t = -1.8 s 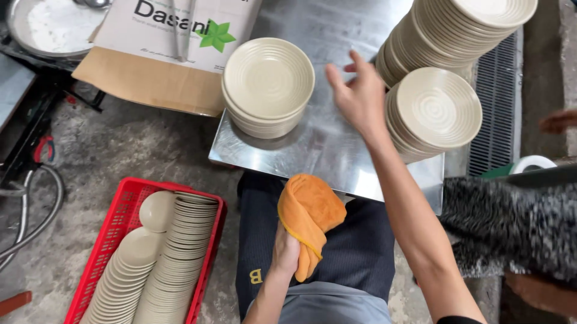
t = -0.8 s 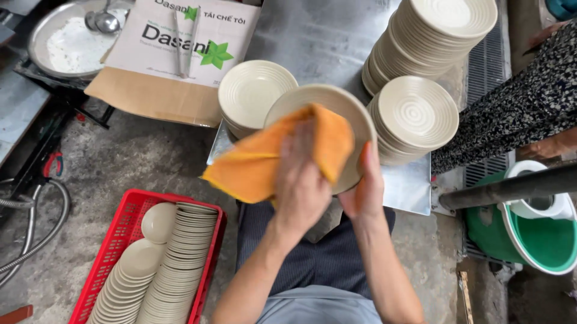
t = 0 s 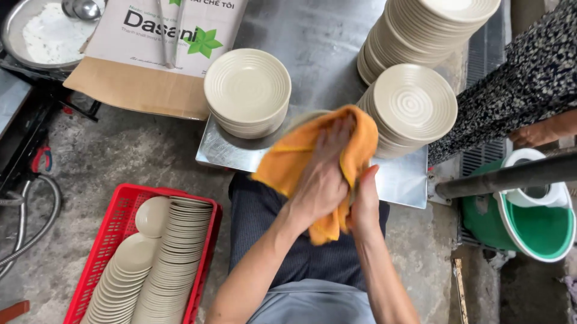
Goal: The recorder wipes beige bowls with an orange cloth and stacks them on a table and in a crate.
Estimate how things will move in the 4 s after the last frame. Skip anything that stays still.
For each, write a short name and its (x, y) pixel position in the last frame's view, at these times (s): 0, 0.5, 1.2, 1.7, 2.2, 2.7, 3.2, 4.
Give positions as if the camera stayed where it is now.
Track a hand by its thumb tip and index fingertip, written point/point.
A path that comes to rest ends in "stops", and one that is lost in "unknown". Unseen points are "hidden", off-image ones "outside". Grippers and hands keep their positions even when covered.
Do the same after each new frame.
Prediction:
orange cloth: (316, 162) (322, 179) (324, 176) (349, 185) (342, 210) (342, 218) (349, 204) (344, 202)
shallow beige ribbed bowl: (323, 157) (324, 160) (330, 167) (356, 166) (372, 211) (370, 216) (384, 188) (370, 205)
left hand: (349, 167)/(354, 128) (363, 198)/(361, 163) (363, 190)/(364, 154) (371, 208)/(378, 174) (368, 179)/(365, 159) (359, 180)/(355, 167) (343, 177)/(343, 165) (346, 190)/(353, 171)
right hand: (389, 168)/(355, 145) (406, 170)/(364, 134) (395, 184)/(361, 153) (426, 185)/(392, 143) (377, 193)/(364, 190) (372, 187)/(373, 169) (413, 177)/(408, 177) (380, 185)/(376, 172)

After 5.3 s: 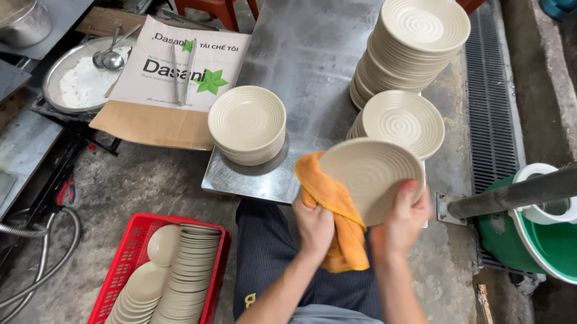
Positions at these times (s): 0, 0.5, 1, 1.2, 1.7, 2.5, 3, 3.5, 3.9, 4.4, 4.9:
orange cloth: (335, 209) (322, 208) (326, 203) (327, 209) (336, 203) (358, 231) (381, 217) (377, 209) (345, 235) (310, 230) (294, 224)
shallow beige ribbed bowl: (370, 182) (361, 202) (365, 204) (369, 206) (378, 201) (415, 207) (403, 229) (397, 230) (413, 138) (390, 123) (404, 126)
left hand: (327, 192)/(326, 183) (323, 194)/(328, 179) (325, 193)/(328, 179) (333, 195)/(332, 182) (335, 196)/(336, 182) (376, 248)/(369, 229) (379, 229)/(385, 197) (386, 222)/(385, 208) (344, 235)/(346, 226) (305, 223)/(311, 220) (289, 235)/(288, 215)
right hand: (409, 183)/(397, 179) (376, 183)/(379, 177) (382, 189)/(399, 174) (395, 187)/(402, 192) (396, 190)/(418, 177) (418, 184)/(422, 169) (382, 197)/(380, 167) (383, 204)/(391, 182) (448, 121)/(446, 129) (430, 109)/(442, 99) (271, 119)/(297, 106)

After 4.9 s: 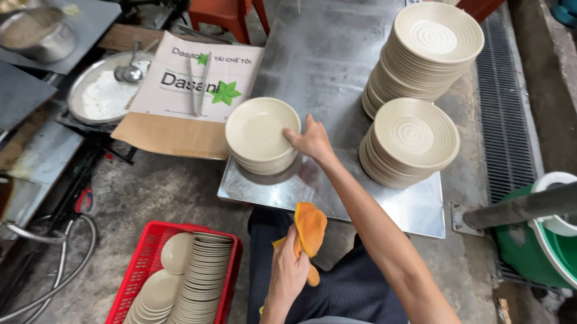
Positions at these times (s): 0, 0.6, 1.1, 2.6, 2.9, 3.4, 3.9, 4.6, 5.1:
orange cloth: (308, 232) (257, 190) (339, 195) (334, 229) (351, 195) (342, 212) (353, 246) (327, 224) (353, 222)
shallow beige ribbed bowl: (262, 130) (351, 161) (338, 216) (340, 207) (344, 219) (327, 212) (378, 244) (338, 173) (378, 232)
left hand: (303, 243)/(302, 223) (273, 207)/(265, 187) (360, 219)/(366, 193) (357, 226)/(351, 209) (373, 205)/(369, 187) (374, 228)/(371, 200) (364, 226)/(360, 206) (314, 188)/(315, 183) (347, 223)/(344, 211)
right hand: (286, 128)/(311, 115) (385, 163)/(382, 139) (377, 212)/(361, 195) (388, 211)/(371, 188) (395, 225)/(369, 200) (392, 219)/(361, 196) (379, 225)/(372, 220) (346, 251)/(359, 224) (386, 224)/(376, 206)

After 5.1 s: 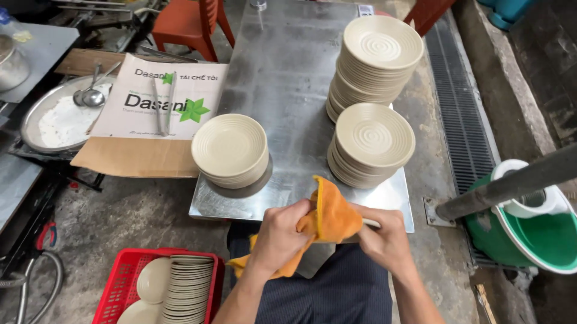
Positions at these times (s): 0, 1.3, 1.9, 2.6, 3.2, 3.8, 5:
orange cloth: (320, 221) (311, 227) (322, 226) (331, 235) (341, 224) (343, 238) (308, 248)
shallow beige ribbed bowl: (343, 227) (330, 195) (348, 200) (366, 202) (375, 242) (372, 240) (383, 128)
left hand: (315, 222)/(310, 210) (308, 205)/(306, 195) (321, 208)/(317, 200) (346, 237)/(337, 224) (347, 221)/(352, 219) (348, 234)/(352, 224) (297, 237)/(307, 230)
right hand: (352, 219)/(341, 202) (370, 205)/(363, 193) (385, 196)/(375, 192) (399, 187)/(386, 181) (363, 224)/(362, 206) (366, 220)/(366, 204) (417, 115)/(423, 108)

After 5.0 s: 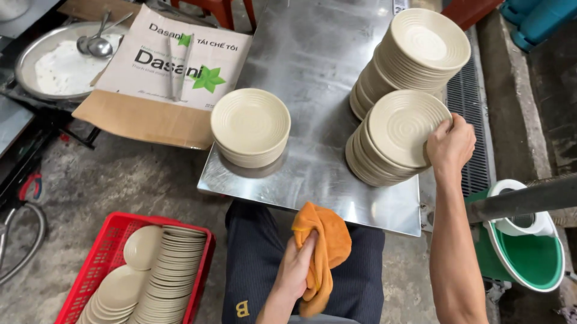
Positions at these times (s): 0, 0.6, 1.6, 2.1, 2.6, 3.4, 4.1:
orange cloth: (321, 245) (315, 250) (327, 200) (321, 199) (329, 215) (324, 214) (330, 222)
shallow beige ribbed bowl: (250, 121) (255, 128) (331, 185) (359, 198) (352, 210) (356, 214) (340, 211)
left hand: (311, 233)/(320, 226) (319, 249)/(316, 247) (343, 224)/(344, 208) (350, 215)/(348, 206) (343, 197)/(342, 185) (343, 218)/(342, 213) (346, 241)/(347, 224)
right hand: (447, 119)/(454, 112) (278, 126)/(304, 110) (376, 196)/(358, 168) (394, 205)/(382, 177) (392, 217)/(375, 185) (391, 219)/(378, 192) (383, 218)/(351, 193)

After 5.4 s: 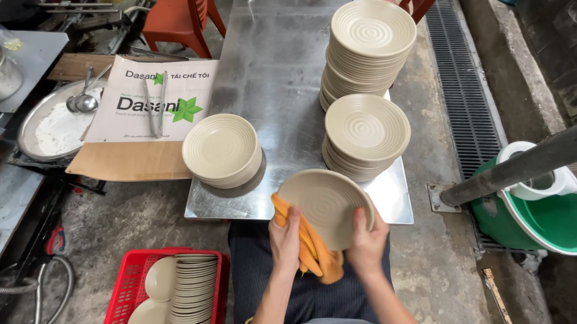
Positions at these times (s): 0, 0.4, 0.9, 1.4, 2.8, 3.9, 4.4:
orange cloth: (308, 243) (283, 236) (305, 229) (288, 216) (291, 216) (347, 206) (348, 211)
shallow beige ribbed bowl: (325, 209) (315, 213) (333, 218) (329, 218) (333, 214) (369, 257) (365, 248)
left hand: (296, 208)/(299, 202) (287, 208)/(288, 197) (303, 209)/(295, 199) (311, 211)/(302, 195) (306, 210)/(299, 194) (346, 228)/(351, 218) (348, 228)/(354, 220)
right hand: (351, 209)/(348, 197) (365, 218)/(362, 202) (345, 204)/(340, 195) (341, 205)/(337, 188) (358, 199)/(371, 178) (363, 241)/(363, 221) (357, 211)/(368, 183)

